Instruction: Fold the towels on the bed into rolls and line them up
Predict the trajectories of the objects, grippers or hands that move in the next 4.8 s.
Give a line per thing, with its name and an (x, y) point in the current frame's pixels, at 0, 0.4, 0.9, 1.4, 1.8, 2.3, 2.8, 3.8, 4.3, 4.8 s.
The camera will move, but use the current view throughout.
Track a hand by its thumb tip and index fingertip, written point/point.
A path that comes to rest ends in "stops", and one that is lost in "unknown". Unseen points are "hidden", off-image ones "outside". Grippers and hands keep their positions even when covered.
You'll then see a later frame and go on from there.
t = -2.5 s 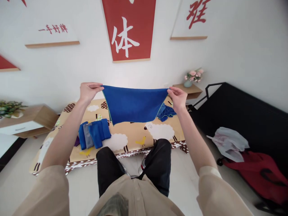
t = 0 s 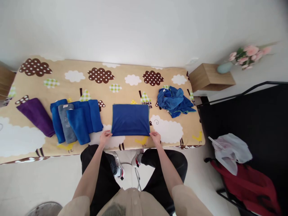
dark blue towel with green trim: (130, 120) (131, 122) (131, 124) (130, 124) (131, 123) (131, 121) (132, 122) (132, 122) (130, 126) (130, 135)
left hand: (112, 134)/(110, 132) (110, 135)/(109, 133) (111, 139)/(109, 135) (116, 110)/(115, 110) (115, 106)/(115, 106) (123, 114)/(123, 109) (128, 126)/(127, 120) (112, 137)/(108, 135) (109, 140)/(108, 139) (114, 152)/(112, 148)
right hand: (149, 133)/(152, 134) (150, 136)/(154, 138) (148, 138)/(153, 138) (146, 112)/(149, 112) (148, 109)/(149, 109) (141, 113)/(142, 109) (142, 123)/(145, 119) (152, 136)/(152, 137) (151, 140)/(152, 141) unknown

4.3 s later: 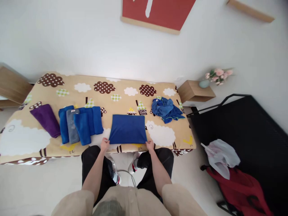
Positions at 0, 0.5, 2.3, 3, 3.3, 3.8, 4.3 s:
dark blue towel with green trim: (128, 129) (128, 137) stops
left hand: (109, 142)/(108, 141) (112, 152)/(111, 149) (109, 144)/(107, 144) (111, 147)/(111, 147) (110, 151)/(111, 146) (108, 147)/(110, 145) (108, 146)/(109, 146)

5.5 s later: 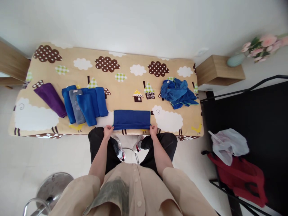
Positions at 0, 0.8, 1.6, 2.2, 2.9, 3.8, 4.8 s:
dark blue towel with green trim: (132, 120) (132, 122) (132, 120) (132, 119) (132, 120) (131, 120) (110, 113)
left hand: (114, 126)/(112, 126) (113, 130)/(115, 126) (112, 123)/(112, 125) (118, 128)/(121, 123) (114, 123)/(116, 120) (117, 121)/(118, 123) (98, 109)/(98, 105)

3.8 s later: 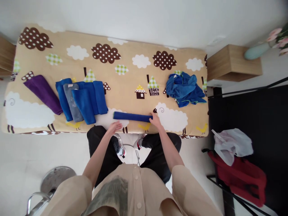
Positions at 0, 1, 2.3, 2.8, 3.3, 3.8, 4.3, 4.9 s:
dark blue towel with green trim: (132, 117) (110, 110) (94, 102) stops
long plain blue towel: (182, 88) (182, 88) (182, 88) (182, 88) (181, 88) (165, 100) (134, 158) (131, 170)
left hand: (118, 119)/(119, 121) (95, 110)/(95, 105) (79, 129)/(75, 122) (106, 135)/(94, 129) (108, 137)/(95, 129) (103, 138)/(92, 133) (123, 159)/(130, 153) (145, 180)/(138, 180)
right hand: (151, 119)/(150, 114) (117, 122)/(115, 120) (125, 126)/(125, 124) (172, 107)/(176, 104) (178, 96)/(179, 96) (171, 107)/(171, 108) (146, 164)/(145, 160) (139, 182)/(140, 169)

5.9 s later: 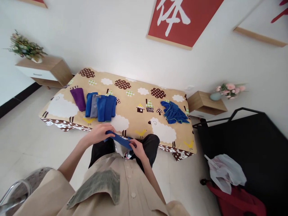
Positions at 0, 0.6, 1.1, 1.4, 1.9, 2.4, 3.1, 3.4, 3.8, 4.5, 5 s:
long plain blue towel: (121, 140) (104, 143) (97, 139) (103, 133) (135, 120) (146, 129) (146, 110) (143, 119) (142, 123) (139, 120) (138, 122)
left hand: (115, 134)/(114, 133) (89, 133)/(88, 135) unknown
right hand: (130, 144)/(129, 143) (123, 161)/(125, 161) (133, 158)/(132, 159) (150, 136)/(148, 136) (187, 130)/(185, 129) (194, 134)/(194, 135) (182, 124)/(182, 125) (170, 135)/(169, 135) (171, 141)/(169, 140) (135, 121)/(136, 118) (166, 121)/(169, 122)

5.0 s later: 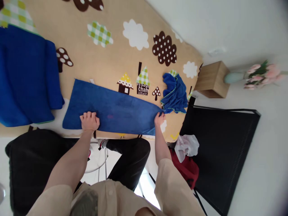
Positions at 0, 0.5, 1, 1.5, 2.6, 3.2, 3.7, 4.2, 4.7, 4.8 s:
long plain blue towel: (117, 111) (119, 110) (119, 110) (117, 109) (137, 116) stops
left hand: (97, 118)/(96, 115) (97, 118)/(96, 116) (97, 118)/(96, 116) (98, 119)/(96, 116) (98, 119)/(96, 116) (99, 119)/(97, 116) (95, 118)/(96, 117) (130, 115)/(134, 108) (95, 101)/(94, 91) (93, 113)/(94, 105)
right hand: (160, 112)/(161, 112) (162, 92)/(164, 90) (153, 102)/(154, 97) (160, 123)/(160, 122) (134, 114)/(135, 107) (151, 112)/(156, 109) (122, 120)/(127, 114) unknown

